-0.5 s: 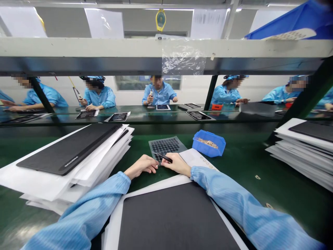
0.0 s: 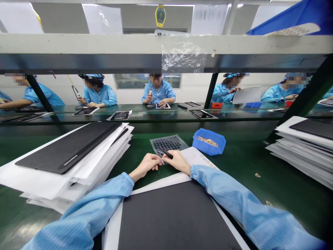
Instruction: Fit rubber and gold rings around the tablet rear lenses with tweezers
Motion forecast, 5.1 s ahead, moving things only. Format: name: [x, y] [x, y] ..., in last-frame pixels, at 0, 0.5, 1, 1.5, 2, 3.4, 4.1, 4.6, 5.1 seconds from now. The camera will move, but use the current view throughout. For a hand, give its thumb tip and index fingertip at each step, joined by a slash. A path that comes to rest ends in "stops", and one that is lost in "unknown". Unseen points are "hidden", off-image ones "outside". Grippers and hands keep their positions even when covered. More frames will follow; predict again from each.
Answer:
black tweezers: [167, 154] [167, 152] [177, 148] [254, 234] [251, 233] outside [197, 156] [170, 147] [218, 190]
black rubber lens ring: hidden hidden [169, 155] outside outside outside stops
left hand: [163, 159]/[163, 161] [164, 160]/[163, 163] [161, 162]/[158, 167] [218, 245]/[219, 249] [214, 243]/[222, 247] [211, 237]/outside outside outside/[225, 249] [179, 179]/[177, 178]
right hand: [162, 159]/[163, 161] [163, 159]/[164, 162] [168, 153]/[172, 155] outside outside outside [185, 162]/[189, 165] [163, 153]/[166, 155] [210, 192]/[221, 205]

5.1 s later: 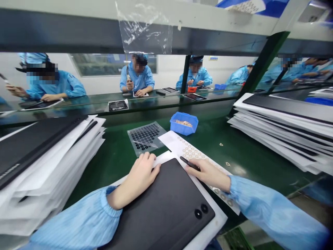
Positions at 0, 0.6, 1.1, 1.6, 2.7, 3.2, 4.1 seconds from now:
black tweezers: [190, 164] [195, 138] [182, 136] [201, 147] [220, 187] [220, 190] [230, 203]
black tablet on white foam sheet: [159, 208] [165, 183] outside [12, 151] stops
black rubber lens ring: [204, 208] [133, 170] [25, 112] hidden hidden hidden hidden
left hand: [157, 162]/[156, 162] [147, 151]/[140, 158] outside [109, 124]/[110, 122] [185, 175]/[188, 176] [175, 211]/[197, 212] [179, 210]/[197, 205]
right hand: [184, 167]/[192, 175] [178, 145]/[191, 149] [173, 136]/[181, 149] [194, 137]/[196, 149] [210, 184]/[210, 192] [210, 186]/[210, 195] [209, 200]/[210, 197]

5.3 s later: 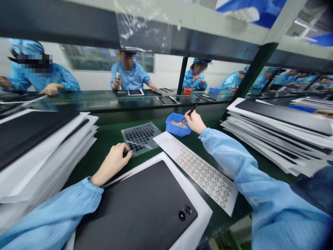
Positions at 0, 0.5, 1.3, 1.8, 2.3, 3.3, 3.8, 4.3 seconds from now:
black tweezers: [190, 113] [147, 139] [141, 146] [137, 142] [139, 140] [198, 191] [197, 196] [222, 193]
left hand: [131, 151]/[129, 153] [133, 152]/[129, 153] [134, 147]/[132, 151] [135, 147]/[135, 150] [136, 148]/[135, 151] [177, 202]/[175, 212] [175, 202]/[176, 212] [174, 206]/[193, 204]
right hand: [186, 115]/[186, 115] [145, 141]/[146, 143] [139, 149]/[143, 152] [135, 145]/[136, 149] [138, 145]/[140, 147] [191, 208]/[193, 209] [192, 209]/[195, 212] [211, 185]/[205, 206]

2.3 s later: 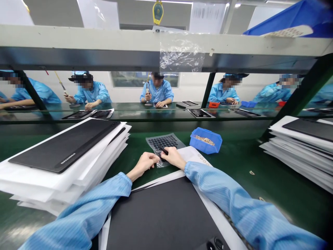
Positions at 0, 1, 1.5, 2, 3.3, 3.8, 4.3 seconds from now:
black tweezers: [164, 151] [233, 224] [232, 231] [271, 237] [255, 235] stops
left hand: [160, 159]/[158, 161] [206, 229]/[203, 241] [204, 228]/[204, 241] [202, 233]/[226, 238] stops
right hand: [162, 156]/[164, 158] [223, 243]/[227, 246] [225, 246]/outside [252, 221]/[244, 247] [237, 239]/[238, 238] [234, 237]/[236, 237] [239, 234]/[239, 234]

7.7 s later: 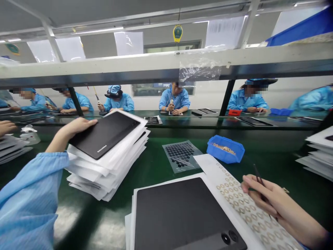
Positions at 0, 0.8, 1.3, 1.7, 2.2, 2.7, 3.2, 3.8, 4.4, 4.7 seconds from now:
black tweezers: [261, 186] [240, 177] [251, 181] [271, 228] [271, 228] [272, 231] [282, 237] [288, 229] [276, 234] [277, 237]
black tablet on white foam sheet: [172, 161] [152, 129] stops
right hand: [243, 175]/[244, 192] [228, 171]/[235, 177] [238, 174]/[243, 183] [257, 215]/[260, 231] [253, 213]/[258, 229] [251, 217]/[258, 231] [262, 227]/[263, 232] [261, 219]/[263, 229] [254, 222]/[255, 229] [254, 224]/[253, 230]

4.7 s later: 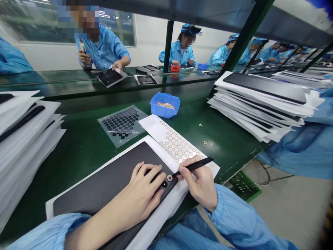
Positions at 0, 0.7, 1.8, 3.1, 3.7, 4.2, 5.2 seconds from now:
black tweezers: [194, 167] [170, 90] [132, 123] [139, 122] [180, 163] [175, 167] [176, 161]
gold adhesive ring: [170, 178] [163, 99] hidden hidden hidden hidden hidden
black rubber lens ring: hidden hidden hidden [131, 134] [171, 178] [170, 181] [170, 178]
left hand: [160, 188]/[167, 179] [107, 141]/[105, 144] [117, 132]/[120, 142] [121, 142]/[114, 151] [154, 173]/[151, 179] [155, 173]/[152, 179] [152, 172]/[151, 178]
right hand: [181, 166]/[180, 169] [164, 89]/[166, 91] [129, 129]/[132, 130] [133, 132]/[134, 135] [173, 178]/[173, 179] [175, 180]/[174, 182] [171, 172]/[176, 173]

